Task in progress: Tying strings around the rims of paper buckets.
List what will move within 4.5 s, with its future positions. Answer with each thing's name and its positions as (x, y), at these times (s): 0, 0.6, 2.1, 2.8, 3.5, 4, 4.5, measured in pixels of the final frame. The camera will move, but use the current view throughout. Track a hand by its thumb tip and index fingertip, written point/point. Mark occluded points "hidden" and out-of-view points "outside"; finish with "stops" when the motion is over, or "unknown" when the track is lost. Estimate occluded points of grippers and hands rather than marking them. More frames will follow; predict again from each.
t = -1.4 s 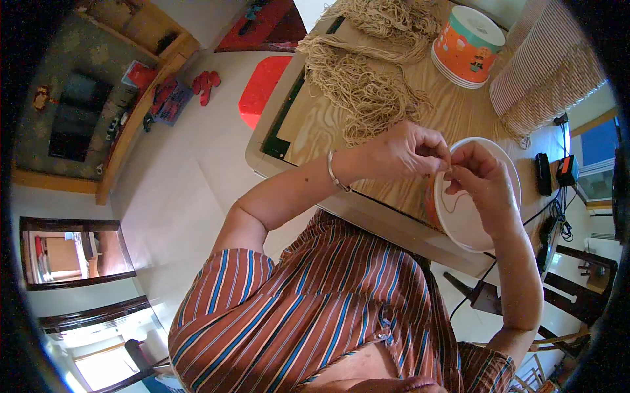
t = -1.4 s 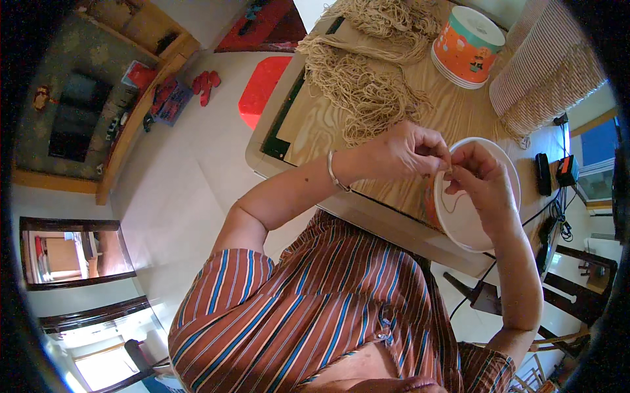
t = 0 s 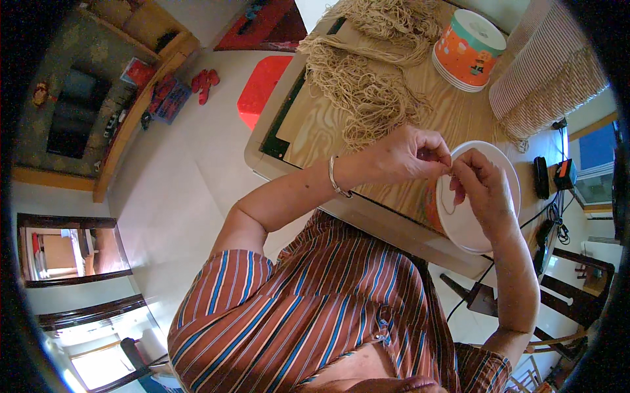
piece of beige string: (444, 201) (446, 201) (449, 207) (447, 199) (456, 195) (453, 167) (449, 163)

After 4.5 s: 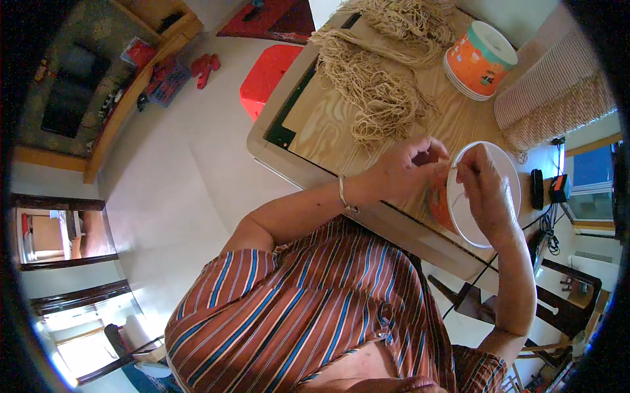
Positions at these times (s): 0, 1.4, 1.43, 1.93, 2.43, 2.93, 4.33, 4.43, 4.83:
orange paper bucket with white inside: (476, 195) (473, 192) (473, 192) (472, 196) (473, 201) (478, 204) (459, 203) stops
piece of beige string: (457, 167) (462, 166) (462, 165) (456, 168) (457, 167) (462, 164) (469, 186) (467, 183) (481, 188)
left hand: (442, 173)/(443, 165) (442, 174)/(440, 170) (442, 175)/(439, 170) (436, 171)/(436, 170) (429, 164)/(430, 159) (440, 246)/(447, 225) (445, 190)/(443, 194) (442, 185)/(442, 189) (482, 206)/(492, 176)
right hand: (463, 166)/(466, 167) (479, 149)/(485, 143) (479, 149)/(485, 143) (467, 155)/(474, 147) (466, 138)/(468, 128) (484, 140)/(485, 133) (513, 162)/(506, 143) (511, 164)/(505, 146) (508, 163)/(501, 144)

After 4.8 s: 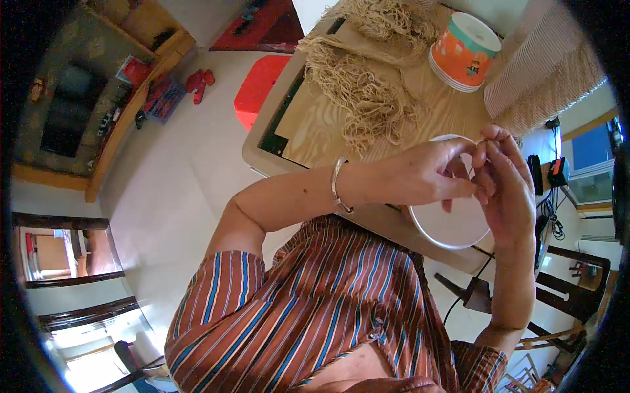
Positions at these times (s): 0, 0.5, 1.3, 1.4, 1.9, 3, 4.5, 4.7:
piece of beige string: (472, 175) (446, 159) (450, 151) (447, 147) (444, 151) (450, 163) (452, 168) (450, 169)
left hand: (475, 192)/(483, 162) (396, 165)/(403, 163) (437, 151)/(436, 145) (427, 146)/(427, 140) (419, 150)/(422, 144) (448, 145)/(432, 158) (438, 180)/(441, 172) (439, 179)/(442, 172)
right hand: (497, 146)/(488, 129) (504, 149)/(496, 134) (451, 155)/(445, 140) (455, 153)/(447, 150) (473, 172)/(471, 157) (461, 173)/(462, 176) (459, 186)/(462, 182) (459, 185)/(461, 182)

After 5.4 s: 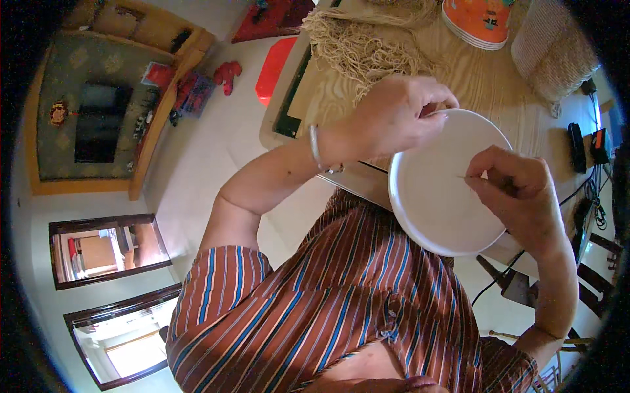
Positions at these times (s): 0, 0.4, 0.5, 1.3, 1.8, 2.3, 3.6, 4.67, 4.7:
orange paper bucket with white inside: (452, 183) (465, 180) (467, 180) (470, 179) (471, 178) (472, 178) (475, 174) (478, 161) (479, 161)
piece of beige string: (465, 178) (439, 176) (437, 176) (422, 174) (420, 174) (418, 170) (405, 147) (467, 139) (468, 140)
left hand: (444, 118)/(450, 107) (465, 118)/(464, 108) (458, 113)/(458, 104) (398, 165)/(407, 154) (403, 173)/(407, 162) (404, 177)/(406, 166) (384, 142)/(388, 137) (455, 141)/(458, 132) (455, 140)/(459, 131)
right hand: (479, 185)/(480, 183) (448, 182)/(449, 182) (443, 183)/(444, 183) (433, 181)/(433, 180) (432, 180)/(434, 182) (429, 176)/(429, 175) (429, 172)/(429, 170) (441, 178)/(442, 158) (443, 177)/(443, 157)

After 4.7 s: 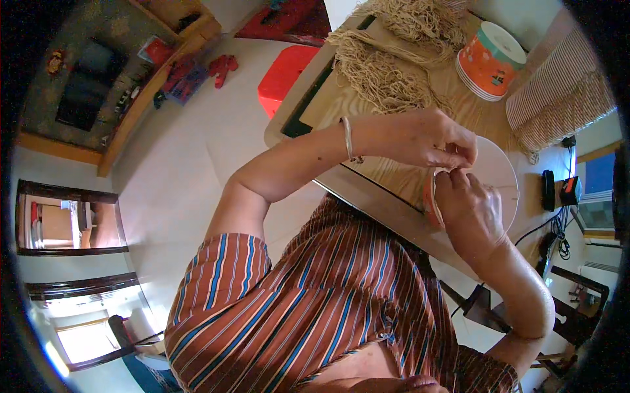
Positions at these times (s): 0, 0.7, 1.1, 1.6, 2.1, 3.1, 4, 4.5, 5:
piece of beige string: (470, 171) hidden hidden (441, 177) (443, 173) (441, 176) (449, 171) stops
left hand: (462, 170)/(465, 163) (440, 201)/(451, 198) (440, 202)/(447, 194) (433, 186)/(431, 178) (433, 176)/(432, 167) (434, 176)/(438, 177) (442, 173)/(444, 172) stops
right hand: (443, 199)/(446, 183) (448, 176)/(446, 192) (446, 178)/(444, 193) (446, 181)/(448, 184) (449, 181)/(449, 174) (446, 178)/(445, 171) (451, 167)/(452, 171) (452, 169)/(454, 171) (460, 171)/(455, 175)

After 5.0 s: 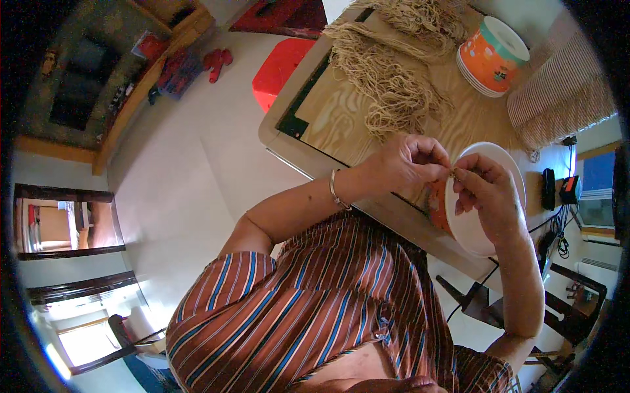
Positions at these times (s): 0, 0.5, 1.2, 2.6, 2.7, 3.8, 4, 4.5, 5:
left hand: (443, 173)/(444, 170) (444, 171)/(447, 170) (444, 175)/(447, 167) (445, 181)/(446, 173) (445, 179)/(446, 174) (449, 176)/(451, 177) (450, 180)/(453, 175) (450, 184)/(450, 175) (450, 179)/(451, 175)

